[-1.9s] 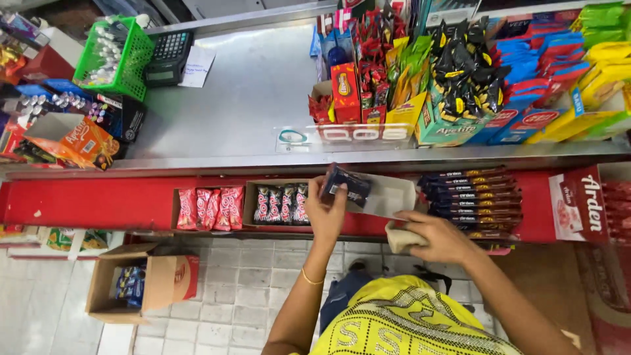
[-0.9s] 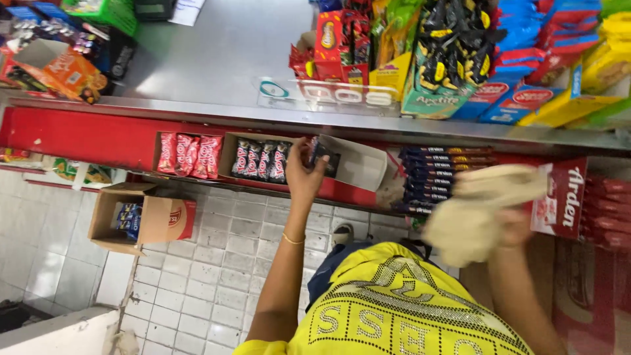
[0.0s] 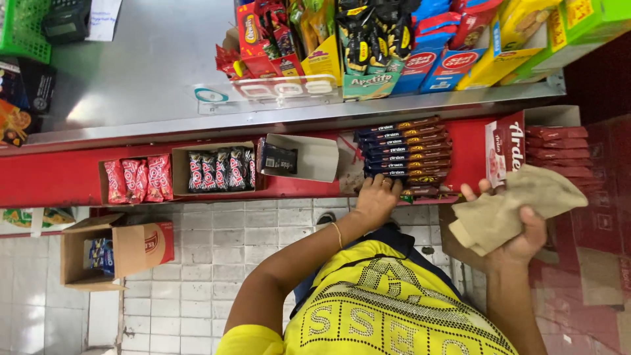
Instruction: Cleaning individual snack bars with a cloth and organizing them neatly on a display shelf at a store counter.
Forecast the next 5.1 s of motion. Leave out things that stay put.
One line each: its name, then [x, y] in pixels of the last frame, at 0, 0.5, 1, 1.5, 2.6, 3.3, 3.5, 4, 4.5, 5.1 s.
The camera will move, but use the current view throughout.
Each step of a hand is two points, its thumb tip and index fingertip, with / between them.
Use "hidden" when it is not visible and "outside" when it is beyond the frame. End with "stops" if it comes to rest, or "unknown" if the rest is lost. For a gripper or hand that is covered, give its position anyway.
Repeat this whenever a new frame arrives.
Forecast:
beige cleaning cloth: [513, 207] [467, 209] [450, 152] [473, 169] [391, 216] [393, 217] [392, 217] [426, 196] [487, 201] [468, 206]
brown and navy Arden snack bar: [416, 191] [423, 178] [408, 200] [399, 194] [281, 151] [283, 162] [287, 163] [287, 165] [292, 160] [292, 160]
brown and navy Arden snack bar: hidden hidden hidden hidden [406, 184] [406, 184] [406, 184] [406, 184] [414, 182] [426, 163]
left hand: [392, 195]/[396, 182] [418, 191]/[416, 174] [400, 218]/[412, 175] [393, 189]/[389, 164] [269, 151]/[249, 138] [282, 162]/[272, 162] [280, 165]/[271, 163] [284, 167]/[270, 162] [388, 187]/[387, 175] [406, 188]/[404, 175]
right hand: [523, 212]/[504, 179] [448, 214]/[479, 186] [439, 173]/[450, 148] [452, 174]/[481, 149] [393, 239]/[388, 207] [392, 237]/[387, 210] [391, 237]/[386, 211] [422, 214]/[426, 188] [489, 192]/[505, 175] [449, 206]/[473, 189]

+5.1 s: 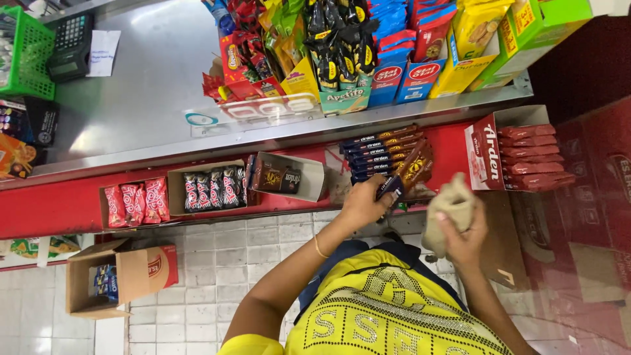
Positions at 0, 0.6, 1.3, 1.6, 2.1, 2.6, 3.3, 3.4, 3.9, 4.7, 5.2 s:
beige cleaning cloth: [449, 213] [442, 167] [383, 201] [390, 206] [407, 200] [407, 216] [434, 210] [445, 211] [457, 223] [429, 195] [409, 160]
brown and navy Arden snack bar: [405, 175] [374, 202] [328, 164] [303, 196] [266, 184] [281, 180] stops
brown and navy Arden snack bar: hidden hidden hidden hidden [381, 185] [381, 185] [381, 185] [381, 185] [398, 183] [403, 184] [368, 196]
left hand: [391, 199]/[389, 187] [362, 218]/[364, 190] [342, 193]/[327, 171] [292, 177]/[277, 156] [268, 185]/[251, 172] [296, 183]/[278, 173] [321, 191]/[319, 187] [360, 196]/[353, 196] [380, 188]/[383, 175] [394, 207]/[395, 184] [359, 227]/[368, 183]
right hand: [431, 214]/[451, 196] [433, 163]/[446, 143] [363, 219]/[379, 176] [375, 231]/[386, 191] [393, 209]/[404, 175] [385, 225]/[407, 194] [434, 198]/[438, 194] [456, 189]/[444, 195] [467, 204]/[455, 209] [414, 203]/[429, 183] [405, 185]/[409, 159]

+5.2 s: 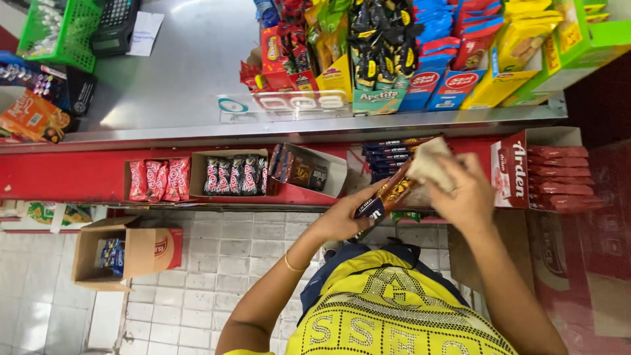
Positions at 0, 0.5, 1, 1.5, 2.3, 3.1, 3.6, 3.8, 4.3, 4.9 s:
beige cleaning cloth: [431, 164] [416, 180] [381, 189] [400, 226] [393, 204] [407, 219] [473, 216] [490, 228] [498, 242] [476, 221]
brown and navy Arden snack bar: [386, 195] [382, 205] [376, 173] [337, 155] [291, 170] [304, 177] [309, 171] stops
brown and navy Arden snack bar: hidden hidden hidden [411, 178] [411, 178] [411, 178] [411, 178] [420, 178] [430, 194] [429, 205]
left hand: [374, 226]/[388, 183] [352, 231]/[373, 195] [351, 179]/[363, 164] [337, 172]/[317, 139] [286, 170]/[271, 163] [301, 179]/[283, 163] [387, 183]/[389, 172] [392, 179]/[393, 170] [397, 196]/[400, 183] [420, 235]/[420, 202]
right hand: [425, 189]/[432, 162] [422, 200]/[423, 176] [382, 212]/[382, 185] [401, 236]/[388, 209] [384, 210]/[385, 189] [399, 220]/[404, 203] [475, 214]/[471, 197] [488, 223]/[491, 209] [489, 237]/[501, 223] [469, 216]/[478, 194]

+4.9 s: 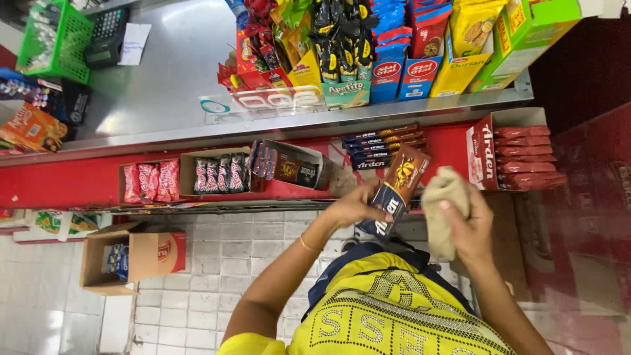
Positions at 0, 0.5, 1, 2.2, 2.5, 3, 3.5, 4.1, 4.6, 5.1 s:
beige cleaning cloth: [445, 208] [370, 165] [322, 188] [348, 189] [400, 213] [379, 210] [408, 210] [416, 219] [425, 222] [444, 213]
brown and navy Arden snack bar: [396, 192] [331, 211] [296, 215] [315, 182] [337, 157] [310, 171] [271, 158] [289, 162] stops
brown and navy Arden snack bar: [373, 163] [373, 163] [373, 163] [373, 163] [373, 163] [373, 163] [373, 163] [373, 163] [373, 163] [393, 164]
left hand: [393, 223]/[394, 192] [333, 236]/[344, 196] [306, 234]/[314, 204] [320, 178]/[320, 168] [348, 172]/[336, 160] [298, 176]/[281, 164] [262, 174]/[248, 169] [288, 169]/[273, 165] [334, 175]/[334, 167] [373, 170]/[372, 164]
right hand: [437, 204]/[447, 183] [362, 185]/[366, 161] [324, 203]/[327, 184] [338, 209]/[342, 185] [402, 213]/[392, 196] [377, 222]/[362, 197] [405, 211]/[395, 188] [408, 223]/[403, 204] [415, 221]/[412, 204] [443, 204]/[442, 191]

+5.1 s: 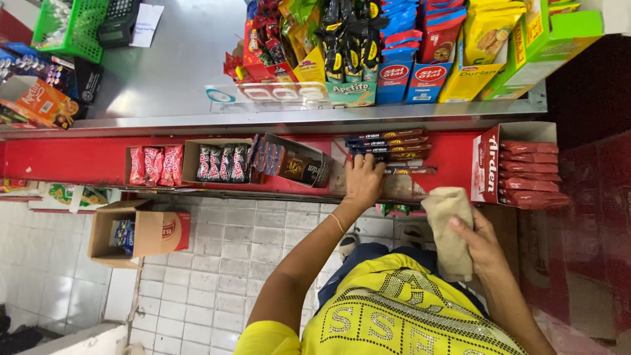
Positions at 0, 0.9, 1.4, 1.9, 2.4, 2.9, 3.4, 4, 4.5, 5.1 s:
beige cleaning cloth: [451, 227] [373, 197] [357, 194] [411, 162] [417, 164] [364, 214] [384, 218] [378, 206] [406, 210] [408, 220]
brown and navy Arden snack bar: [402, 171] [366, 200] [344, 215] [342, 204] [345, 208] [322, 191] [316, 169] [274, 166] [283, 174] [290, 172]
left hand: [381, 174]/[381, 168] [367, 236]/[369, 189] [358, 230]/[349, 195] [348, 218]/[347, 192] [345, 219]/[343, 185] [326, 180]/[328, 178] [313, 174]/[302, 169] [277, 173]/[262, 165] [281, 181]/[266, 174] [299, 174]/[276, 161]
right hand: [451, 219]/[451, 204] [378, 217]/[367, 194] [358, 214]/[354, 182] [396, 175]/[402, 148] [403, 159]/[411, 145] [356, 223]/[354, 196] [382, 225]/[371, 205] [371, 208]/[362, 188] [403, 208]/[400, 193] [403, 214]/[402, 200]

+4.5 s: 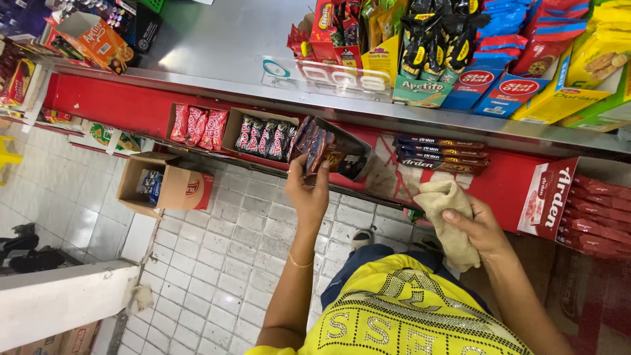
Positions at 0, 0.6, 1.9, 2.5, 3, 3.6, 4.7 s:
beige cleaning cloth: [449, 217] [449, 228] [441, 204] [478, 183] [457, 209] [465, 172] [450, 217]
brown and navy Arden snack bar: [333, 158] [337, 156] [346, 153] [346, 153] [346, 153] [346, 153] hidden
brown and navy Arden snack bar: [441, 166] [441, 166] [477, 188] [412, 185] [415, 215] [391, 204] [291, 180]
left hand: [326, 163]/[311, 154] [343, 159]/[323, 142] [429, 213]/[436, 188] [379, 209]/[395, 188] [382, 214]/[393, 208] [384, 219]/[388, 193] [320, 176]/[300, 173]
right hand: [445, 214]/[444, 198] [445, 221]/[446, 206] [434, 221]/[443, 200] [464, 183]/[476, 161] [460, 219]/[462, 208] [454, 183]/[463, 161] [443, 218]/[443, 195]

